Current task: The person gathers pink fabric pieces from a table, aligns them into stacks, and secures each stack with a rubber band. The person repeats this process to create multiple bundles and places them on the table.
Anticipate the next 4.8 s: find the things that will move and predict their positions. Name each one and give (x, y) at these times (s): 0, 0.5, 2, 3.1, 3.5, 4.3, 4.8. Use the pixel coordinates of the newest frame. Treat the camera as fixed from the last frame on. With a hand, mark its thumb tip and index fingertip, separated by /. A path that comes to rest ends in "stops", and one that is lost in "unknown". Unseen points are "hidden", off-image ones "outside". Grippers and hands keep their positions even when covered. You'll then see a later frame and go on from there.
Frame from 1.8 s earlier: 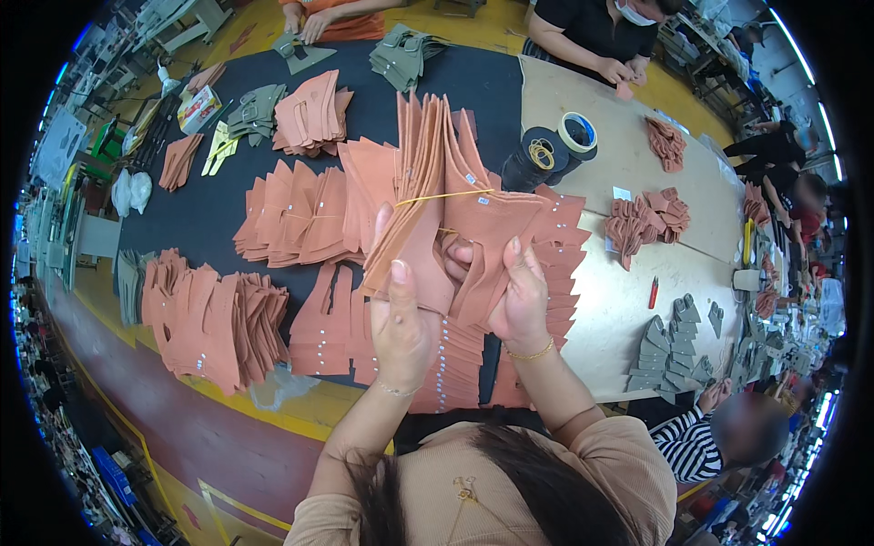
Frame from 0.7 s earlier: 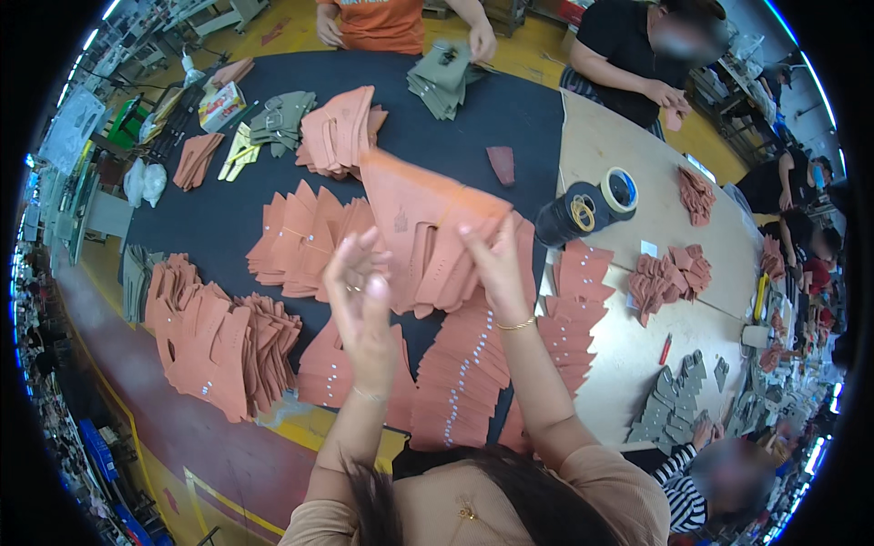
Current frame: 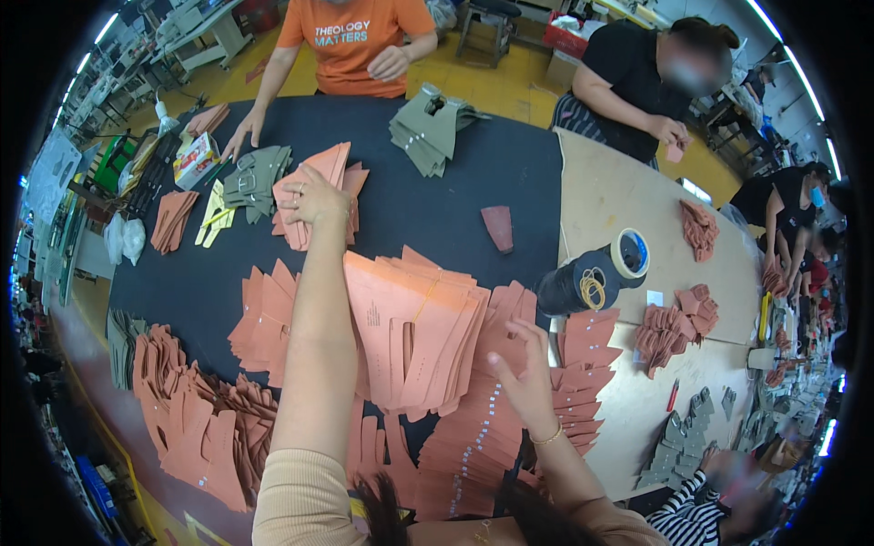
bundle of pink slotted fabric pieces: (311, 194) (255, 206) (443, 537) (508, 370) (409, 343) (438, 328) (429, 330)
bundle of pink slotted fabric pieces: hidden (318, 194) (318, 194) (318, 194) (318, 194) (316, 201) (271, 197)
left hand: (339, 191)/(301, 167) (252, 205)/(247, 195) (318, 489)/(351, 431) outside/(491, 478) (301, 226)/(286, 215) (335, 184)/(320, 168) (265, 188)/(260, 182)
right hand: (490, 356)/(509, 322) (518, 353)/(521, 338) (558, 534)/(523, 424) (571, 358)/(538, 328) (430, 321)/(487, 277) (488, 297)/(494, 266) (472, 313)/(503, 266)

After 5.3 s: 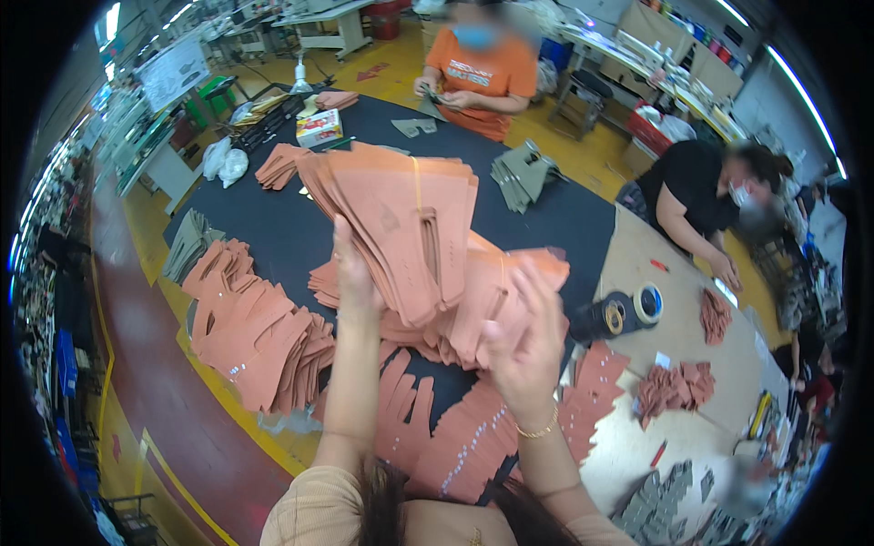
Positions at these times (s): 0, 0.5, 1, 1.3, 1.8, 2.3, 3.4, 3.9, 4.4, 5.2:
bundle of pink slotted fabric pieces: (399, 225) (488, 381) (511, 418) (561, 392) (614, 360) (489, 306) (520, 275) (511, 289) (515, 283) (515, 283)
yellow rubber band: (417, 184) (482, 385) (506, 418) (580, 377) (650, 328) (483, 268) hidden (487, 255) hidden hidden
left hand: (342, 221)/(374, 196) (381, 386)/(451, 362) (423, 440)/(484, 394) (559, 457)/(563, 407) (554, 456)/(563, 416) (374, 241)/(374, 231) (436, 208)/(432, 204) (448, 221)/(444, 196) (504, 251)/(499, 209) (498, 245)/(493, 201)
right hand: (477, 327)/(521, 272) (555, 380)/(549, 340) (589, 412)/(572, 368) (572, 406)/(554, 386) (665, 374)/(645, 344) (511, 288)/(541, 267) (516, 295)/(552, 277) (503, 279)/(539, 266) (648, 396)/(657, 396) (631, 372)/(654, 373)

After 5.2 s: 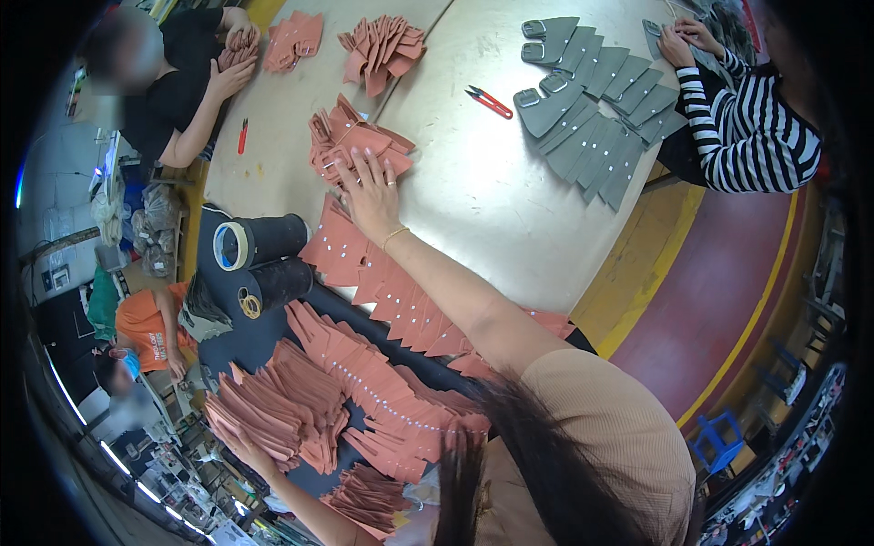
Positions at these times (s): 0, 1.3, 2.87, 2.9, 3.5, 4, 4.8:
bundle of pink buckle pieces: (355, 145) (353, 144) (355, 127) (353, 129) (383, 109) (333, 161) (349, 147)
left hand: (235, 428)/(215, 421) (244, 430)/(223, 424) (251, 412)/(226, 412) (250, 412)/(226, 412) (262, 421)/(238, 423) (250, 431)/(228, 427) (249, 429)/(227, 425)
right hand: (344, 192)/(339, 159) (368, 176)/(384, 137) (379, 107)/(379, 102) (376, 110)/(375, 102) (404, 94)/(402, 74) (333, 124)/(323, 92) (398, 197)/(386, 161)

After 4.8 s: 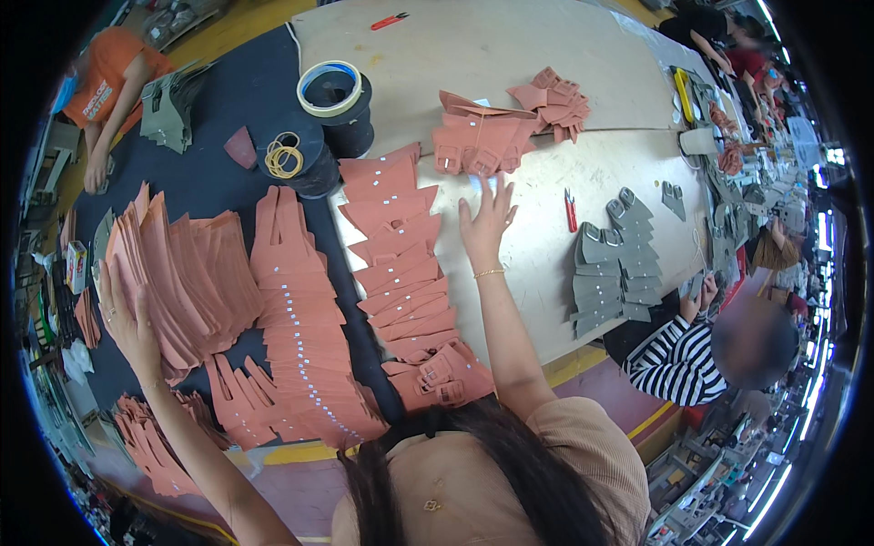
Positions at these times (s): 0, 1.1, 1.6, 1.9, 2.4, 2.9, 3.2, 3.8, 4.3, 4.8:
left hand: (136, 286)/(112, 259) (128, 282)/(107, 254) (126, 283)/(106, 253) (128, 282)/(106, 254) (127, 282)/(107, 254) (144, 279)/(115, 253) (155, 278)/(87, 274) (181, 240)/(129, 242) (162, 230)/(132, 221) (136, 219)/(130, 221)
right hand: (460, 203)/(484, 173) (476, 224)/(492, 204) (476, 224)/(492, 205) unknown

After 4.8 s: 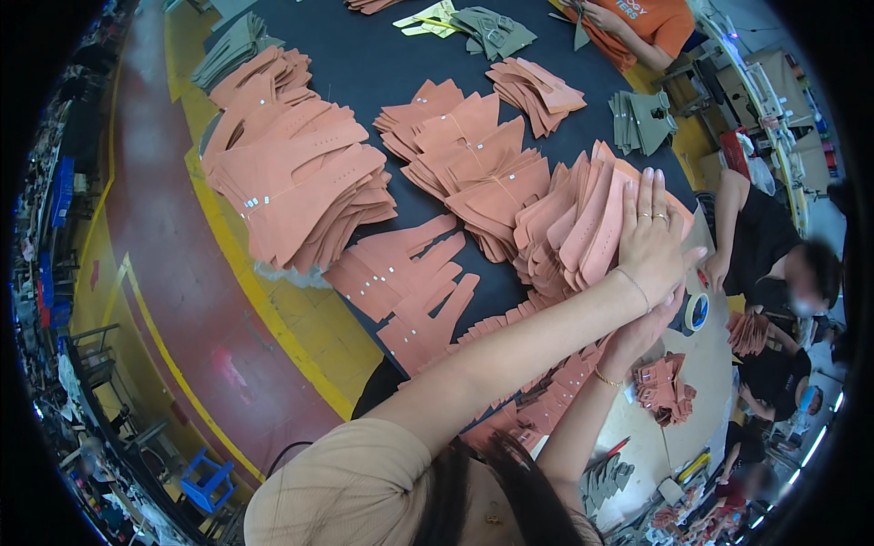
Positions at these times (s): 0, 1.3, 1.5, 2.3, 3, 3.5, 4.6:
bundle of pink slotted fabric pieces: (625, 225) (636, 230) (639, 232) (634, 233) (629, 232) (651, 235) (620, 440)
yellow rubber band: hidden (658, 211) (660, 214) (650, 208) (642, 202) (677, 223) (627, 438)
left hand: (696, 250)/(669, 201) (413, 121)/(417, 107) (410, 119)/(418, 112) (414, 123)/(414, 96) (621, 229)/(576, 175) (650, 264)/(657, 184) (595, 477)/(619, 418)
right hand: (665, 292)/(674, 274) (641, 266)/(664, 255) (643, 267)/(666, 256) (638, 269)/(663, 258) (622, 258)/(648, 257) (650, 262)/(643, 248) (612, 444)/(644, 441)

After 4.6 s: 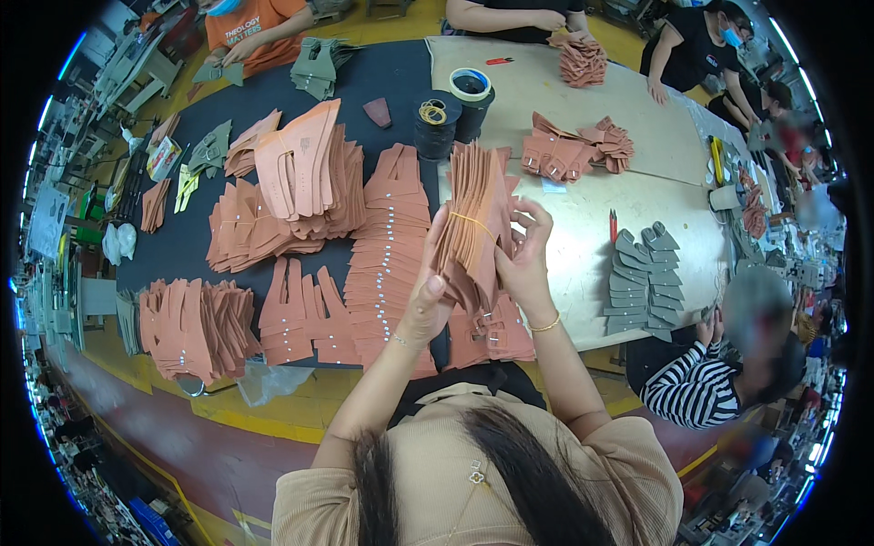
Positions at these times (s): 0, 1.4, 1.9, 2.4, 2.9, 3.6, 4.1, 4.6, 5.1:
bundle of pink slotted fabric pieces: (474, 229) (510, 243) (525, 254) (430, 235) (487, 263) (498, 298) (476, 297) (335, 210) (438, 255)
yellow rubber band: (471, 221) (518, 209) (562, 191) (517, 217) (524, 238) (533, 271) (561, 244) (568, 289) (541, 242)
left hand: (430, 282)/(444, 220) (506, 260)/(490, 238) (476, 318)/(481, 280) (343, 245)/(354, 200) (457, 261)/(438, 221) (460, 305)/(459, 260) (428, 301)/(405, 241) (274, 228)/(277, 205) (442, 263)/(376, 204)
right hand: (490, 238)/(518, 200) (530, 244)/(541, 213) (558, 205)/(561, 189) (514, 233)/(507, 218) (513, 255)/(499, 234) (535, 272)/(516, 280) (589, 223)/(574, 234) (585, 283)/(566, 291) (530, 253)/(545, 231)

